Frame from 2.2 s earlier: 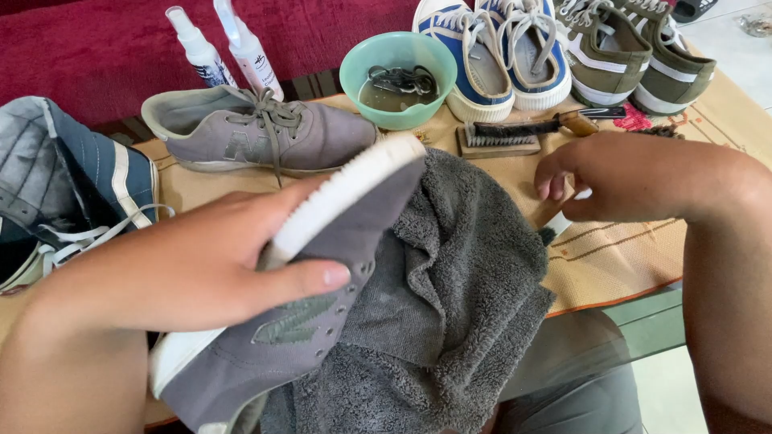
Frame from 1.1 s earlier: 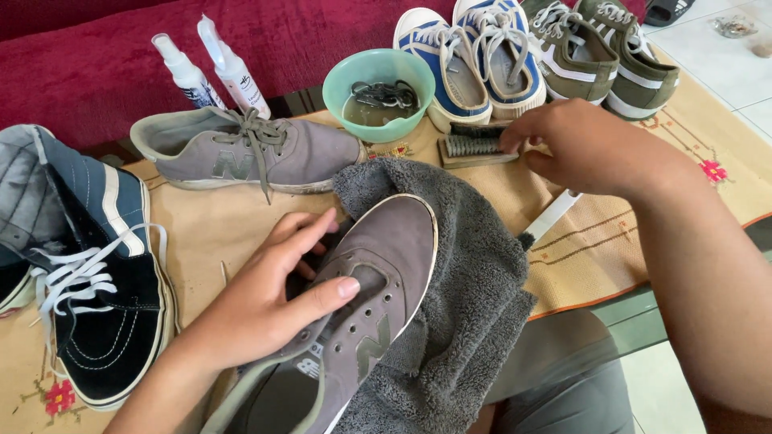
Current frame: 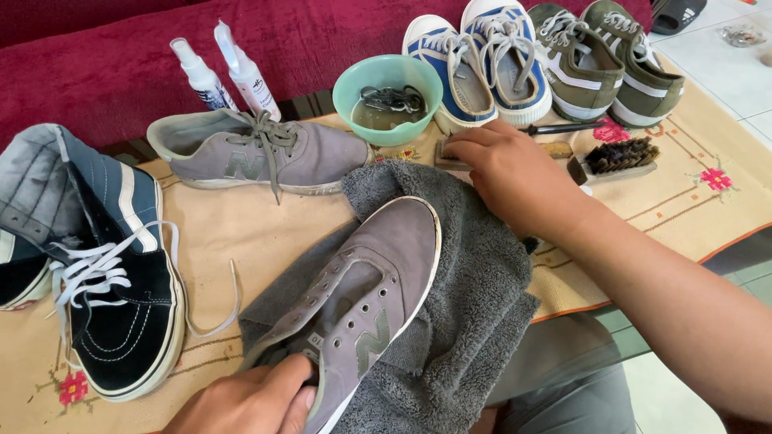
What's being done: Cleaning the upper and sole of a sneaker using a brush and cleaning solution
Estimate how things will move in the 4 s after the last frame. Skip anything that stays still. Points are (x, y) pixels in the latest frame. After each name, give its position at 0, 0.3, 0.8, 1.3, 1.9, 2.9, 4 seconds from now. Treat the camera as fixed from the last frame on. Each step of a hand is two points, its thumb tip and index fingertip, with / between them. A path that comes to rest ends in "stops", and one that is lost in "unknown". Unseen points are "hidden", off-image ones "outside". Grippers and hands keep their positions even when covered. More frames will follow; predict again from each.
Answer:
gray sneaker without laces: (352, 307) (353, 311) (358, 307) (366, 304) (315, 217) (315, 266) (312, 252)
wooden block scrub brush: (451, 153) (448, 155) (453, 162) (461, 165) (472, 153) (469, 175) (457, 80)
thin black bottle brush: (549, 129) (531, 153) stops
left hand: (314, 396)/(304, 385) (315, 411)/(307, 368) (298, 389)/(304, 351) (318, 317)/(329, 298) (314, 275)/(306, 224) (354, 287)/(372, 251) (345, 261)/(342, 230)
right hand: (472, 168)/(444, 153) (466, 169)/(439, 135) (460, 165)/(437, 137) (478, 178)/(455, 139) (466, 176)/(457, 124) (436, 202)/(439, 155) (440, 42)/(433, 48)

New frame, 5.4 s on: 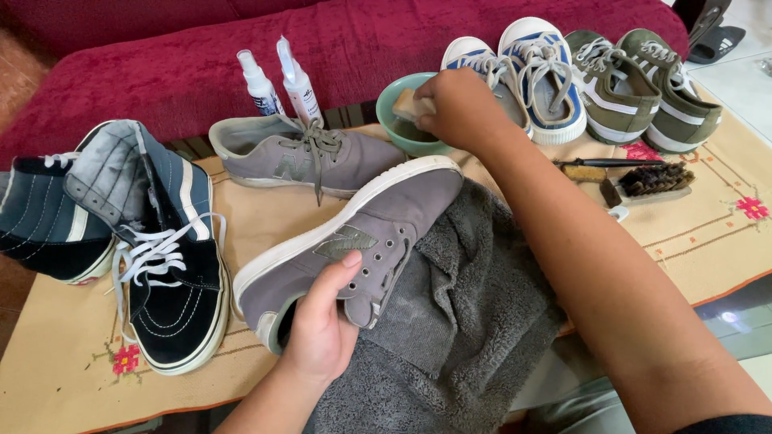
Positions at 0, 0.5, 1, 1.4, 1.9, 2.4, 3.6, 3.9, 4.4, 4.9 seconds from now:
wooden block scrub brush: (413, 106) (422, 70) (437, 79) (426, 179) (416, 192) (385, 231) (399, 215) (433, 170) (411, 190) (393, 229)
left hand: (354, 259)/(363, 228) (379, 253)/(386, 239) (384, 257)/(381, 220) (381, 251)/(385, 235) (394, 260)/(390, 233) (387, 261)/(381, 226) (388, 261)/(384, 232) (389, 263)/(381, 243) (383, 264)/(367, 230) (383, 263)/(371, 236)
right hand: (421, 122)/(416, 97) (424, 98)/(429, 44) (440, 109)/(452, 57) (451, 193)/(436, 142) (407, 227)/(400, 166) (382, 273)/(358, 219) (397, 242)/(379, 198) (432, 184)/(429, 146) (408, 213)/(400, 169) (392, 263)/(373, 223)

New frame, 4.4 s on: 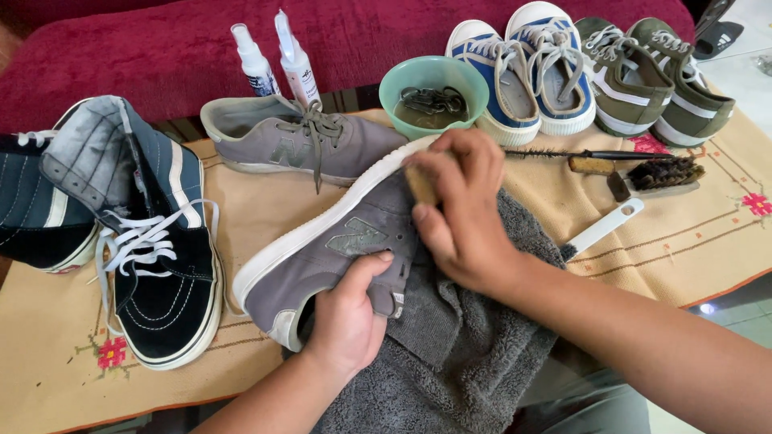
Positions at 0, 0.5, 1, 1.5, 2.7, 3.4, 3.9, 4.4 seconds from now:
wooden block scrub brush: (425, 181) (404, 222) (398, 218) (410, 200) (403, 232) (437, 183) (416, 220) (409, 227)
left hand: (389, 257)/(372, 221) (389, 257)/(376, 227) (394, 257)/(382, 216) (396, 260)/(386, 227) (375, 260)/(376, 248) (376, 258)/(378, 247) (374, 259)/(379, 243) (375, 265)/(392, 226)
right hand: (421, 205)/(412, 158) (402, 258)/(382, 214) (390, 252)/(367, 202) (406, 227)/(391, 180) (397, 271)/(381, 228) (428, 201)/(423, 161) (406, 243)/(394, 207) (402, 264)/(381, 227)

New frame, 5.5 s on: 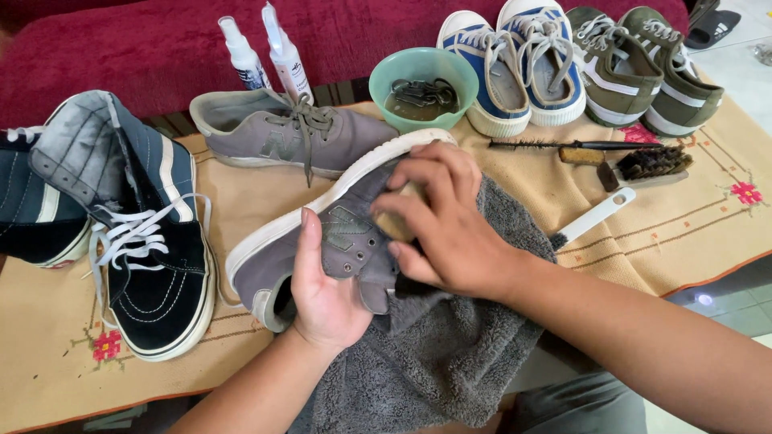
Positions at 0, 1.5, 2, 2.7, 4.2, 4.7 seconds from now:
gray sneaker without laces: (338, 229) (333, 225) (334, 222) (335, 231) (381, 310) (390, 302)
wooden block scrub brush: (397, 213) (414, 189) (411, 186) (421, 186) (416, 222) (434, 167)
left hand: (307, 214)/(380, 184) (380, 227)/(370, 187) (317, 250)/(307, 301) (379, 92)/(392, 100) (378, 175)/(407, 165) (388, 177)/(428, 172)
right hand: (389, 245)/(381, 203) (401, 207)/(402, 163) (397, 210)/(399, 159) (410, 210)/(407, 155) (421, 247)/(390, 208) (433, 182)/(420, 145)

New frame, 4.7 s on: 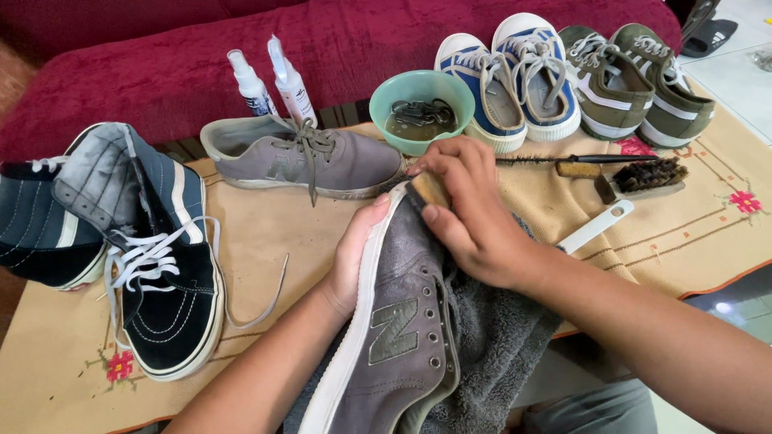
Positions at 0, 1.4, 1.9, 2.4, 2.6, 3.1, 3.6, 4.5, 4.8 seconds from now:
gray sneaker without laces: (392, 319) (409, 340) (417, 328) (412, 329) (400, 347) (399, 330) (396, 327) (398, 325) (390, 320)
wooden block scrub brush: (429, 189) (408, 280) (420, 209) (427, 203) (401, 310) (407, 264) (425, 193) (428, 185) (453, 146)
left hand: (387, 198)/(425, 192) (393, 200)/(412, 218) (396, 203)/(423, 189) (390, 205)/(422, 184) (390, 207)/(414, 202) (382, 208)/(409, 210) (383, 211)/(413, 202) (382, 213)/(414, 203) (374, 209)/(422, 196)
right hand: (428, 204)/(415, 169) (417, 323)/(368, 277) (415, 242)/(393, 205) (421, 234)/(396, 194) (412, 359)/(363, 323) (410, 300)/(368, 271) (418, 220)/(397, 189) (431, 194)/(405, 166) (480, 133)/(460, 120)

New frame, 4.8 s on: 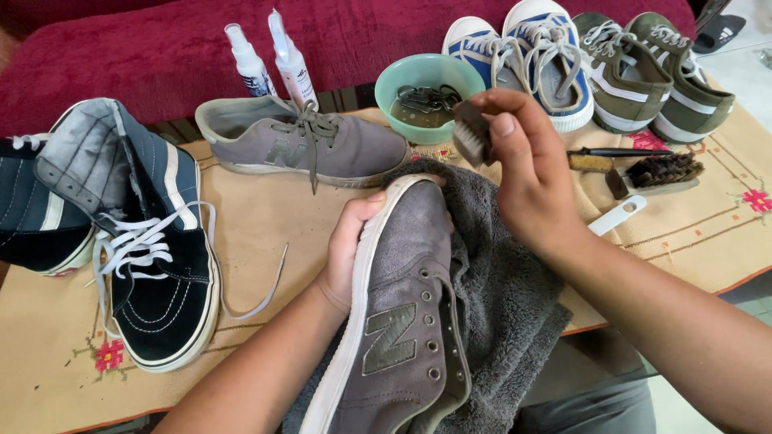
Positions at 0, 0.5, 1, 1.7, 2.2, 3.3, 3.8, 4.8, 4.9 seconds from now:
gray sneaker without laces: (396, 313) (401, 313) (401, 316) (405, 315) (403, 315) (357, 347) (358, 355) (368, 362) (350, 368)
wooden block scrub brush: (472, 133) (407, 99) (413, 115) (436, 77) (406, 160) (413, 238) (396, 320) (391, 267) (375, 343)
left hand: (382, 197)/(433, 186) (389, 176)/(432, 219) (382, 170)/(427, 202) (383, 173)/(425, 198) (381, 174)/(404, 198) (405, 190)/(434, 194) (419, 203)/(455, 217) (426, 197)/(454, 227) (417, 193)/(443, 222)
right hand: (502, 119)/(479, 105) (384, 112)/(401, 94) (422, 123)/(399, 113) (439, 103)/(427, 50) (426, 184)/(402, 126) (446, 292)/(380, 270) (424, 401)/(364, 381) (405, 335)/(351, 307) (409, 431)/(343, 407)

